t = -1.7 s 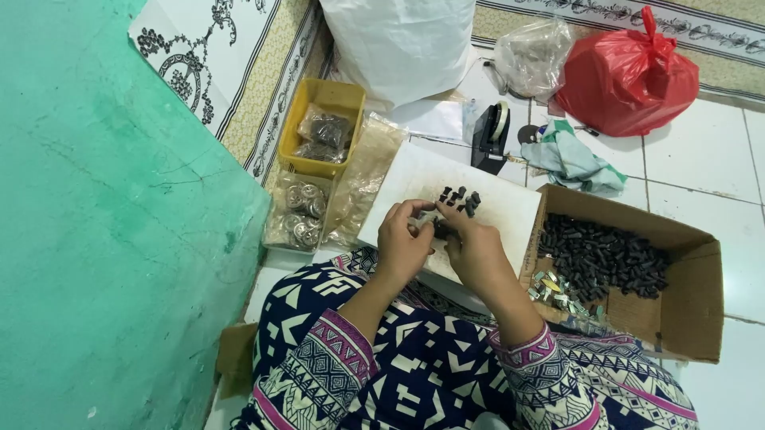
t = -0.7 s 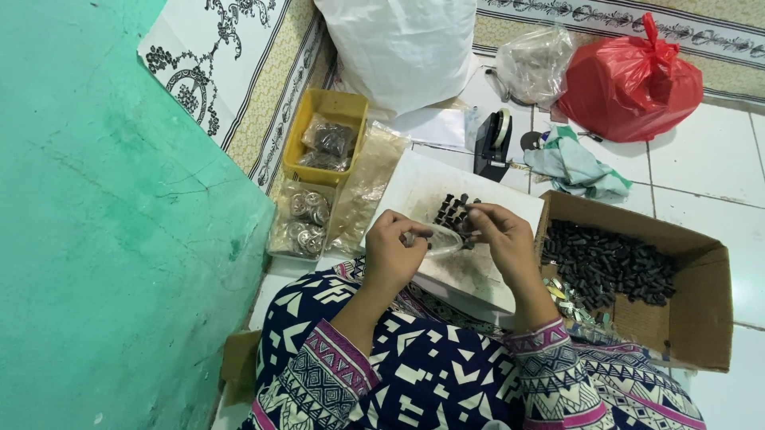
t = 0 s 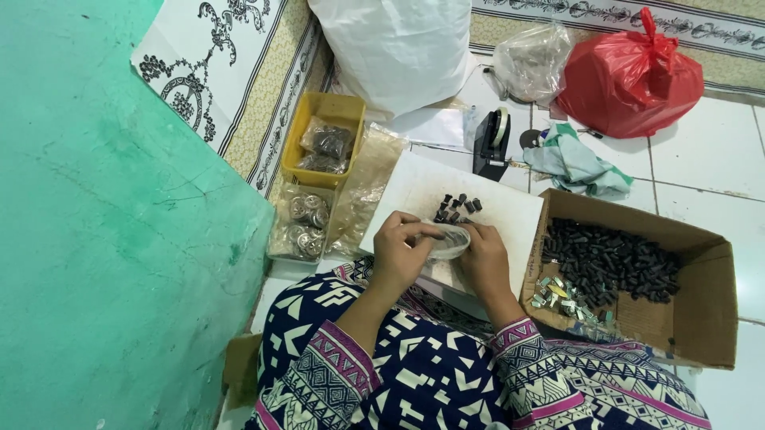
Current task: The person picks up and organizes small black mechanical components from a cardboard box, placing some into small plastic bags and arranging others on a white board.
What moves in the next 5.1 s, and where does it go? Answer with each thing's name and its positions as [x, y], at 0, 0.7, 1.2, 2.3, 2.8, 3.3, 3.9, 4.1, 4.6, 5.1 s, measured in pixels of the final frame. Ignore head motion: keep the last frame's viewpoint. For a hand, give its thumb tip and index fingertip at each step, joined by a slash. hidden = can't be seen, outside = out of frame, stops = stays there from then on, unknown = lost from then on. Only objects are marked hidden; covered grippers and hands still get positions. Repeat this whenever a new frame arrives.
small clear plastic bag: [447, 242] [446, 233] [436, 224] [417, 225] [432, 225] [438, 225] [437, 225] [428, 226] [432, 230] [434, 231]
bunch of small black components: [459, 221] [471, 207] [444, 223] hidden hidden hidden hidden hidden hidden hidden
bunch of small black components: [460, 204] [460, 204] [460, 204] [446, 212] [456, 215] [465, 218] [470, 197] [443, 209] [447, 223] [446, 223]
left hand: [423, 241]/[439, 234] [432, 232]/[424, 215] [426, 226]/[425, 222] [395, 217]/[392, 209] [414, 222]/[410, 212] [423, 223]/[420, 219] stops
right hand: [457, 237]/[458, 229] [480, 214]/[487, 193] [446, 237]/[444, 213] [431, 219]/[442, 190] [443, 228]/[447, 219] [455, 221]/[456, 209] [469, 203]/[480, 176] [432, 224]/[443, 198] [440, 235]/[439, 206] [440, 233]/[440, 208]

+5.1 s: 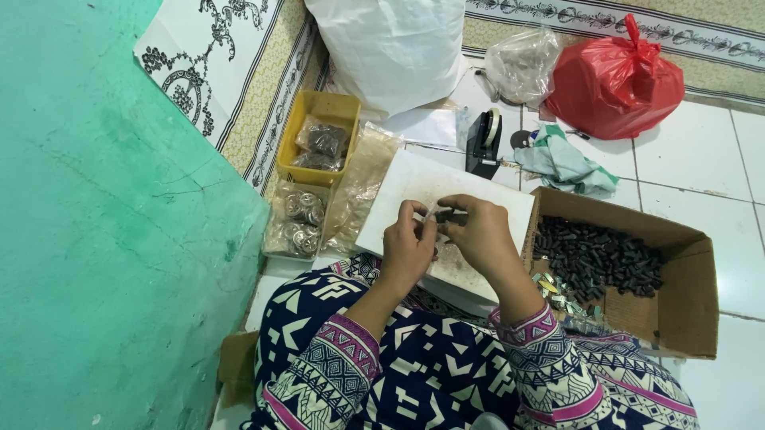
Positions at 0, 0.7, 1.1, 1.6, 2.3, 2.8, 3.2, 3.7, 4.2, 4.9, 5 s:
bunch of small black components: [459, 233] [459, 233] [460, 235] [461, 237] [468, 231] [471, 197] [437, 220] hidden hidden hidden hidden
left hand: [428, 219]/[425, 216] [421, 229]/[414, 219] [423, 229]/[417, 212] [428, 232]/[418, 213] [426, 231]/[420, 210] [431, 220]/[425, 215] [417, 214]/[421, 212] [423, 218]/[419, 212] [411, 217]/[405, 208] [412, 211]/[407, 208] [412, 210]/[407, 208]
right hand: [441, 228]/[442, 204] [455, 219]/[456, 187] [453, 226]/[459, 209] [456, 244]/[451, 232] [461, 240]/[457, 226] [457, 202]/[471, 178] [438, 230]/[426, 208] [444, 213]/[449, 186] [450, 210]/[450, 192] [442, 234]/[446, 226] [445, 233]/[450, 223]

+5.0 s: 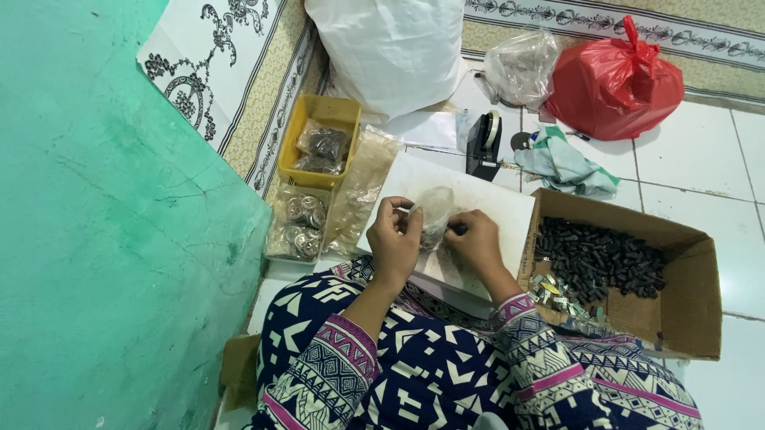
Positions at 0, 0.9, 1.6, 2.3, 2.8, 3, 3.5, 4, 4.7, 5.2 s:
small clear plastic bag: [435, 217] [435, 222] [467, 239] [495, 233] [493, 244] [487, 248] [490, 240] [488, 236] [487, 242] [480, 247]
left hand: [414, 211]/[410, 209] [421, 207]/[417, 207] [468, 282]/[457, 213] [495, 281]/[471, 237] [500, 259]/[473, 247] [488, 226]/[466, 223] [501, 220]/[496, 207] [492, 211]/[493, 208] [485, 211]/[484, 204] [466, 209]/[473, 200]
right hand: [447, 234]/[452, 224] [444, 233]/[437, 211] [488, 237]/[484, 230] [493, 228]/[496, 216] [494, 220]/[496, 210] [490, 221]/[491, 206] [516, 190]/[532, 152] [516, 152]/[522, 130] [505, 212]/[505, 194] [504, 212]/[502, 202]

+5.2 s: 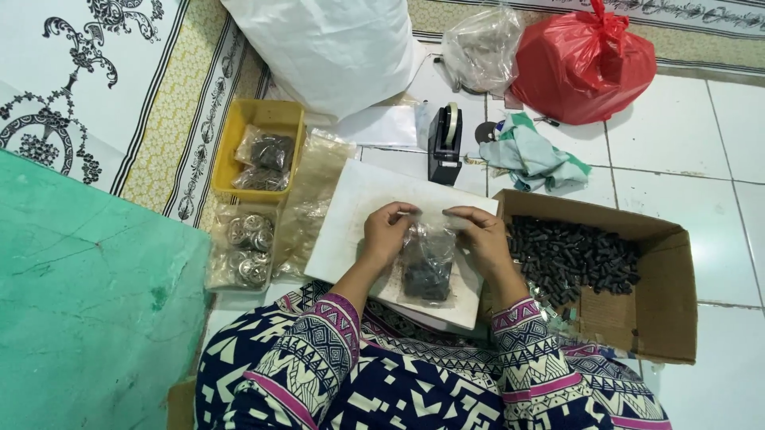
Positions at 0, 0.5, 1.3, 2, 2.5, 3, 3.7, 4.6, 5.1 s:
left hand: [411, 221]/[418, 211] [399, 227]/[413, 223] [410, 244]/[405, 224] [390, 277]/[419, 234] [397, 294]/[411, 238] [399, 282]/[413, 238] [409, 247]/[405, 225] stops
right hand: [451, 223]/[449, 212] [454, 211]/[444, 212] [433, 245]/[437, 225] [449, 250]/[429, 240] [415, 264]/[422, 233] [410, 266]/[420, 238] [441, 221]/[443, 207] [441, 144]/[458, 149] [446, 158]/[463, 163]

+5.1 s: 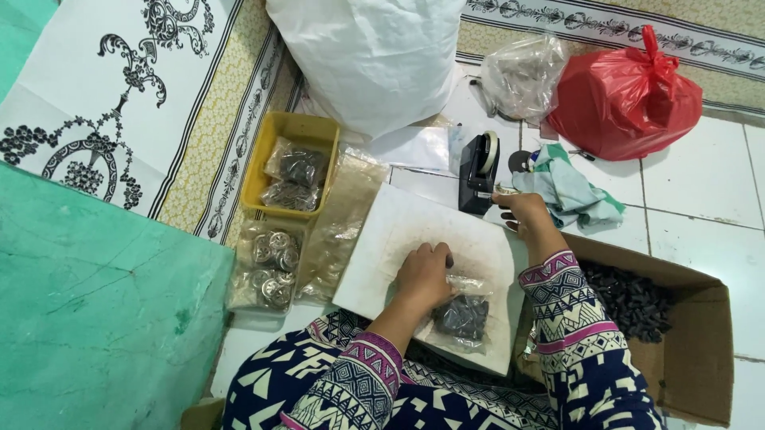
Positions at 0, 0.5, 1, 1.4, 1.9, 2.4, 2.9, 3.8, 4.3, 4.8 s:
small clear plastic bag: [463, 314] [462, 314] [463, 310] [460, 313] [456, 313] [454, 313] [457, 309] [483, 307] [458, 301] [485, 287]
strip of clear tape: [494, 191] [487, 217] [484, 241] [465, 300] [456, 297] [455, 291] hidden hidden hidden hidden
left hand: [451, 288]/[445, 265] [446, 287]/[444, 266] [446, 285]/[445, 264] [444, 287]/[446, 266] [449, 292]/[445, 263] [452, 290]/[444, 264] [447, 288]/[445, 265] [481, 292]/[483, 282] [449, 286]/[430, 280] [487, 295]/[466, 270]
right hand: [490, 197]/[504, 202] [484, 216]/[498, 215] [490, 237]/[490, 240] [474, 310]/[470, 307] [459, 309]/[463, 298] [459, 300]/[466, 293] [463, 289]/[484, 270] [467, 315]/[490, 293] [493, 296]/[495, 286] [508, 299]/[511, 291]

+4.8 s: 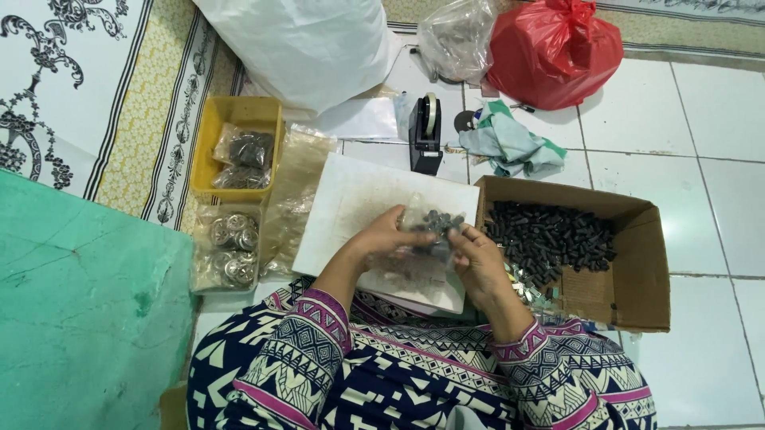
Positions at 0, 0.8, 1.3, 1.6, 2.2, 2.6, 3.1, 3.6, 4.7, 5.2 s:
small clear plastic bag: [434, 232] [379, 183] [242, 145] [239, 134] [247, 141] [243, 151] stops
small black component: hidden hidden hidden hidden hidden hidden hidden hidden [532, 251] [474, 270]
left hand: [431, 235]/[416, 219] [365, 206]/[343, 160] [209, 147]/[203, 149] [198, 137]/[195, 138] [253, 174]/[255, 157] [328, 166]/[327, 153] [461, 258]/[471, 248] [511, 287]/[519, 277] [527, 255]/[524, 252] [475, 286]/[474, 273]
right hand: [448, 234]/[453, 228] [395, 208]/[397, 182] [243, 148]/[254, 130] [242, 135]/[253, 118] [261, 165]/[252, 154] [331, 165]/[320, 143] [556, 280]/[561, 266] [550, 280]/[545, 274] [542, 253]/[536, 251] [480, 270]/[478, 262]

